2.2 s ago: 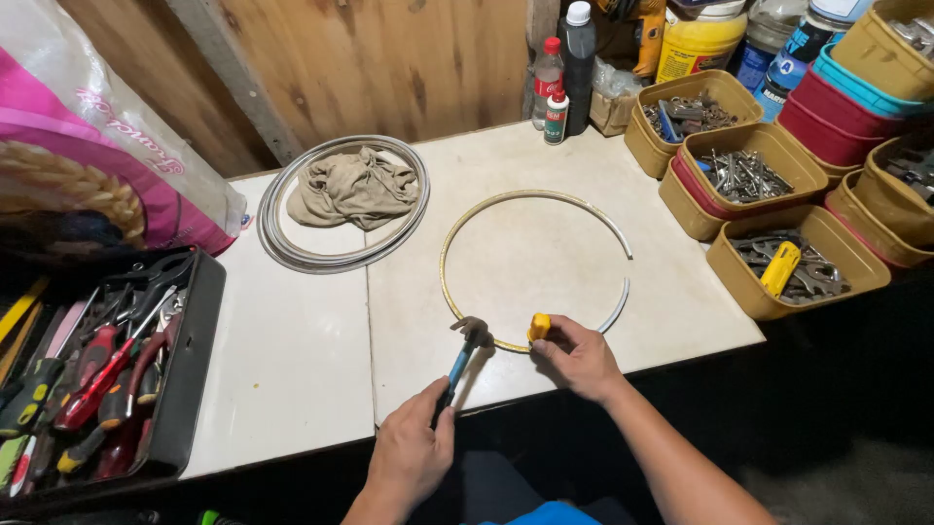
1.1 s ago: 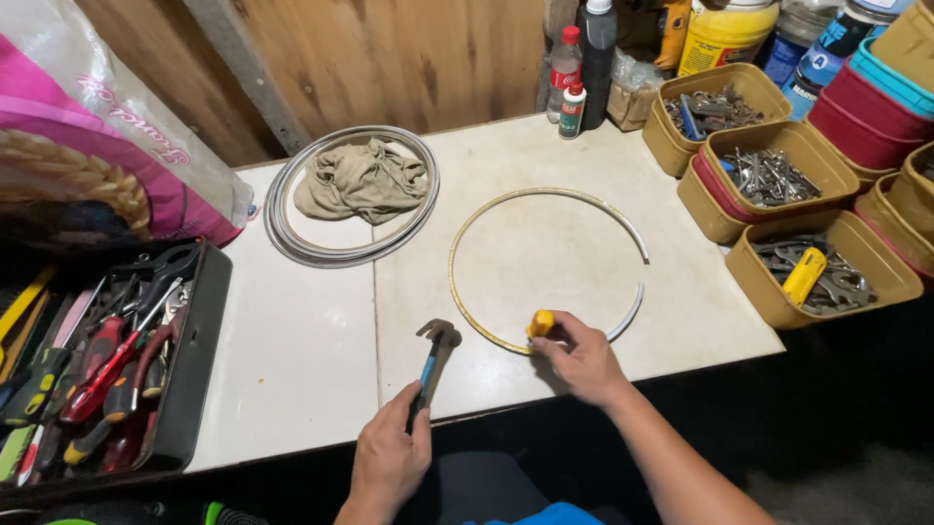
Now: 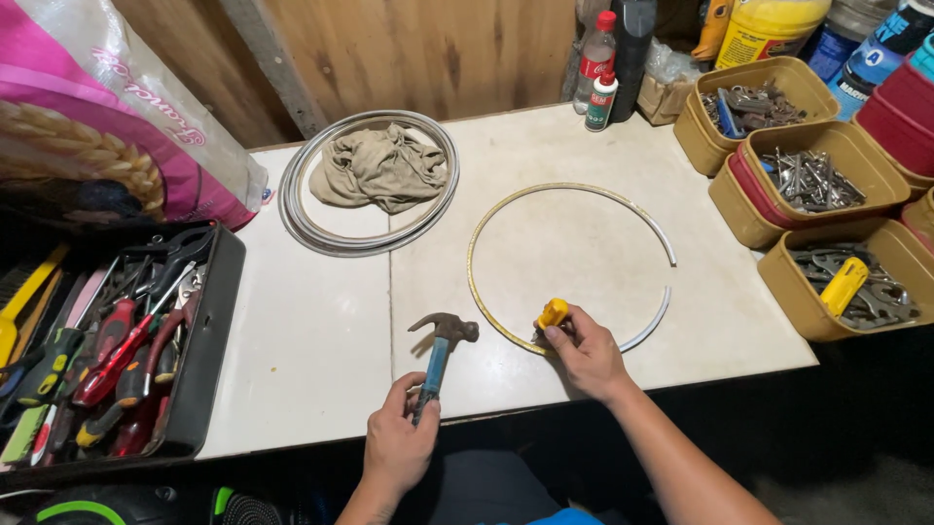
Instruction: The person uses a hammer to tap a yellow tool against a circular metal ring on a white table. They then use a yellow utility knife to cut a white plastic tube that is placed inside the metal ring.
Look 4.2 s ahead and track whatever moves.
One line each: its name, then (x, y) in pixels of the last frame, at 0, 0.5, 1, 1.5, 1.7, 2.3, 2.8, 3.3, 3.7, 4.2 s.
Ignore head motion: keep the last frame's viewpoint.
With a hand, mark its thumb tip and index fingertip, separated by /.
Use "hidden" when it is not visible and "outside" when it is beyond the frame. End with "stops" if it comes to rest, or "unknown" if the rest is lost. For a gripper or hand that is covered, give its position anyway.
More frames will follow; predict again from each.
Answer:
claw hammer with blue handle: (436, 365) (437, 364) (437, 363) (436, 363) (436, 363) (435, 364) (434, 363) (436, 361) (513, 322) (521, 292)
left hand: (433, 403)/(427, 379) (432, 404)/(428, 380) (432, 404)/(427, 380) (432, 403)/(427, 379) (432, 403)/(427, 380) (432, 402)/(427, 380) (431, 402)/(428, 380) (434, 400)/(427, 376) (491, 377)/(494, 332) (500, 353)/(499, 310)

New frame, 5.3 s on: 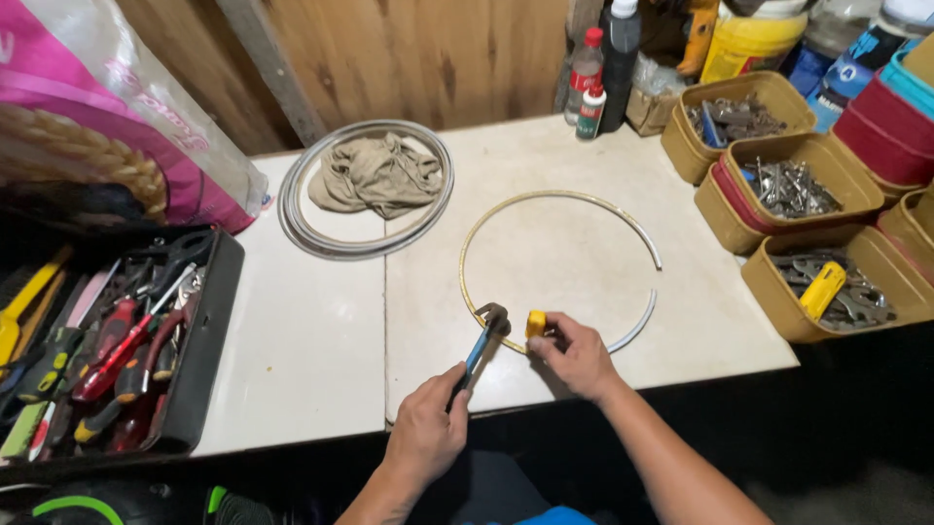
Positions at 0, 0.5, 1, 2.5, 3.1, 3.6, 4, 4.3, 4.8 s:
claw hammer with blue handle: (476, 354) (471, 359) (474, 360) (485, 370) (486, 366) (543, 345) (544, 344) (531, 333) (523, 340)
yellow utility knife: (536, 325) (543, 317) (569, 312) (570, 330) (569, 332) (568, 336) (567, 343) (576, 333) (577, 333)
left hand: (463, 395)/(463, 363) (461, 400)/(460, 370) (461, 403)/(462, 374) (471, 413)/(471, 387) (473, 411)/(471, 381) (519, 395)/(530, 355) (518, 399)/(529, 354) (510, 387)/(514, 348) (502, 394)/(505, 356)
right hand: (533, 342)/(532, 325) (538, 330)/(545, 331) (563, 319)/(561, 317) (567, 343)/(563, 333) (566, 347)/(562, 337) (564, 350)/(561, 339) (559, 355)/(557, 344) (575, 346)/(571, 336) (573, 348)/(570, 332)

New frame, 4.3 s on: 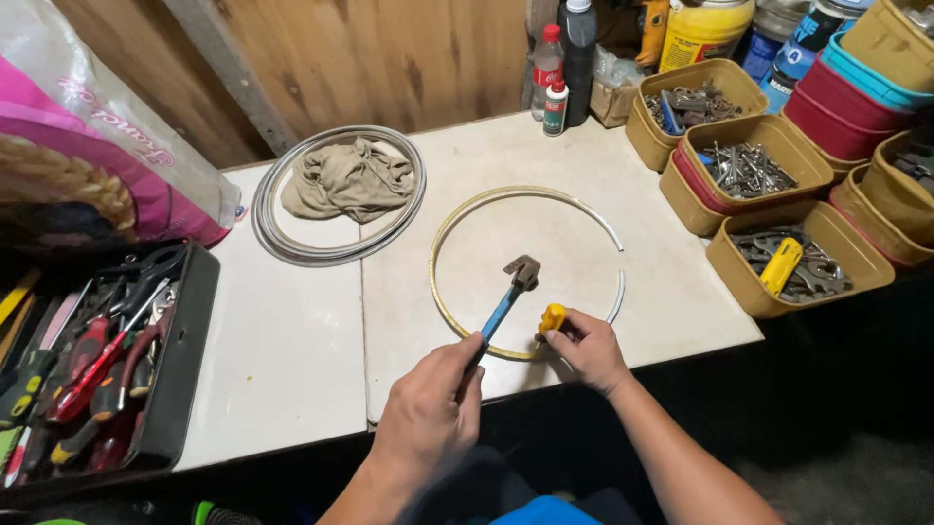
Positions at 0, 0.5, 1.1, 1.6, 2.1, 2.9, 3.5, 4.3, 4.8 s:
claw hammer with blue handle: (495, 319) (489, 327) (490, 349) (443, 355) (438, 350) (439, 350) (462, 310) (457, 300) (433, 347)
yellow utility knife: (550, 321) (551, 321) (552, 317) (530, 292) (521, 299) (515, 299) stops
left hand: (477, 373)/(478, 334) (471, 381)/(472, 343) (475, 398)/(475, 364) (434, 400)/(429, 370) (429, 395)/(425, 366) (431, 394)/(427, 366) (449, 359)/(448, 326) (443, 349)/(441, 314) (423, 390)/(421, 363)
right hand: (549, 333)/(546, 324) (548, 335)/(545, 320) (548, 329)/(547, 319) (519, 299)/(525, 294) (516, 309)/(514, 304) (513, 314)/(512, 300) stops

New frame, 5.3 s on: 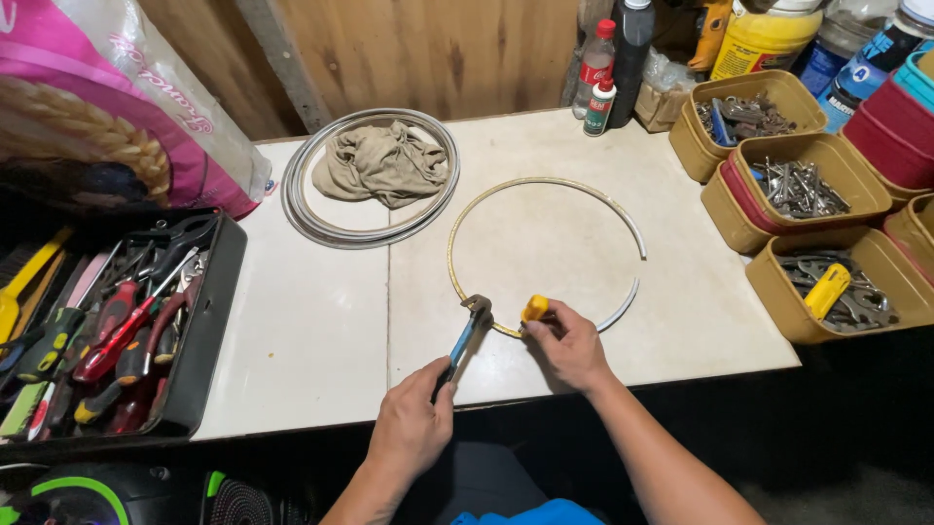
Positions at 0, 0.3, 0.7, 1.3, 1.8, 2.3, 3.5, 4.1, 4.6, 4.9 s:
claw hammer with blue handle: (461, 344) (460, 344) (463, 347) (459, 345) (458, 344) (460, 344) (462, 344) (469, 344) (405, 315) (426, 314)
yellow utility knife: (534, 309) (535, 309) (522, 307) (531, 316) (535, 312) (542, 312) (529, 320) (535, 326) stops
open gold metal ring with white tube: (489, 191) (489, 191) (498, 196) (503, 205) (506, 205) (506, 205) (506, 205) (521, 215) stops
left hand: (447, 387)/(447, 359) (447, 388)/(448, 359) (449, 388)/(449, 359) (451, 388)/(450, 359) (451, 388)/(451, 358) (450, 388)/(449, 359) (450, 388)/(451, 358) (452, 387)/(452, 358) (401, 350)/(398, 325) (462, 337)/(455, 311)
right hand: (530, 324)/(529, 309) (532, 324)/(530, 308) (523, 323)/(519, 309) (527, 337)/(522, 307) (528, 331)/(526, 315) (532, 330)/(527, 313) (525, 340)/(523, 328) (522, 339)/(529, 333) stops

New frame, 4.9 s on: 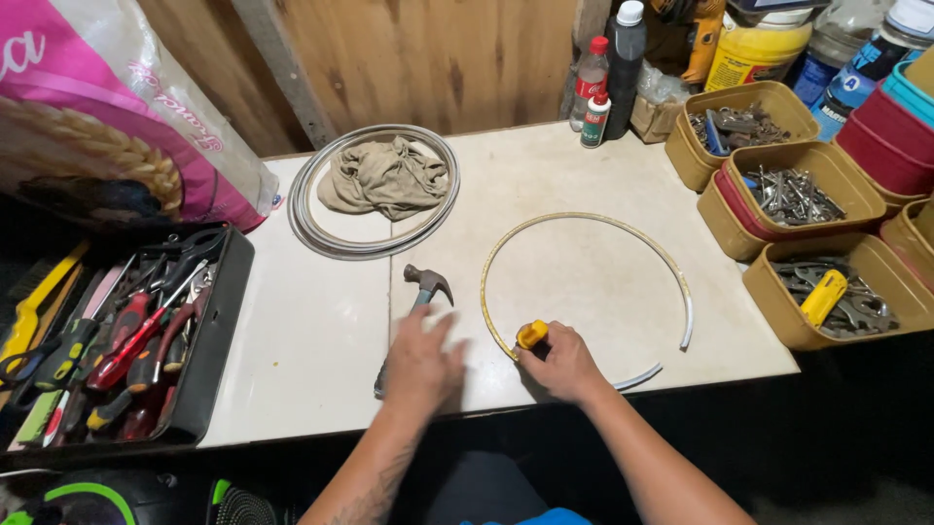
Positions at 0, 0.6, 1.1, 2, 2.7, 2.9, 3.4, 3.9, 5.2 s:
open gold metal ring with white tube: (522, 225) (527, 224) (529, 225) (527, 224) (527, 226) (526, 224) (528, 225) (526, 221) (529, 244)
left hand: (461, 343)/(455, 318) (528, 340)/(528, 320) (516, 349)/(513, 340) (521, 353)/(516, 347) (520, 351)/(523, 343) (526, 344)/(517, 338) (523, 351)/(521, 341) (528, 329)/(530, 319) (492, 371)/(493, 353)
right hand: (519, 351)/(525, 343) (527, 364)/(540, 362) (528, 375)/(535, 370) (531, 373)/(533, 369) (527, 373)/(534, 372) (529, 374)/(533, 371) (528, 374)/(534, 372) (528, 374)/(534, 375) (495, 367)/(507, 371)

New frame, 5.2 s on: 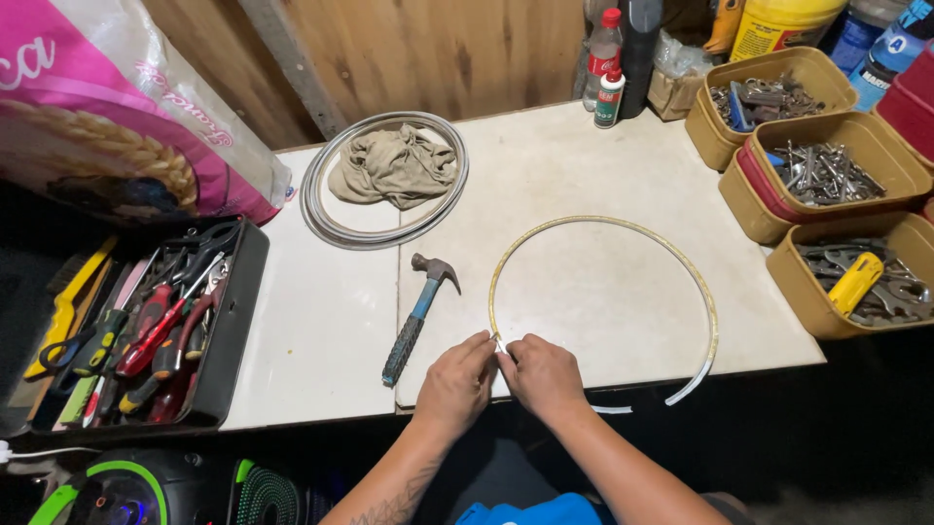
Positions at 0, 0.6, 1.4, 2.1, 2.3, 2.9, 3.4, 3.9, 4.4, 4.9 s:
open gold metal ring with white tube: (533, 230) (535, 228) (534, 228) (537, 261) (533, 263) (525, 280) stops
left hand: (494, 360)/(495, 342) (495, 359)/(498, 340) (502, 351)/(498, 349) (489, 334)/(477, 330) (488, 331)/(480, 330) (480, 315)/(476, 317) (475, 319)/(482, 311) (488, 314)/(488, 310) (474, 313)/(479, 301) (478, 313)/(482, 304)
right hand: (500, 356)/(513, 359) (503, 355)/(515, 361) (513, 358)/(513, 356) (495, 378)/(499, 367) (564, 278)/(572, 249) (579, 282)/(579, 274) stops

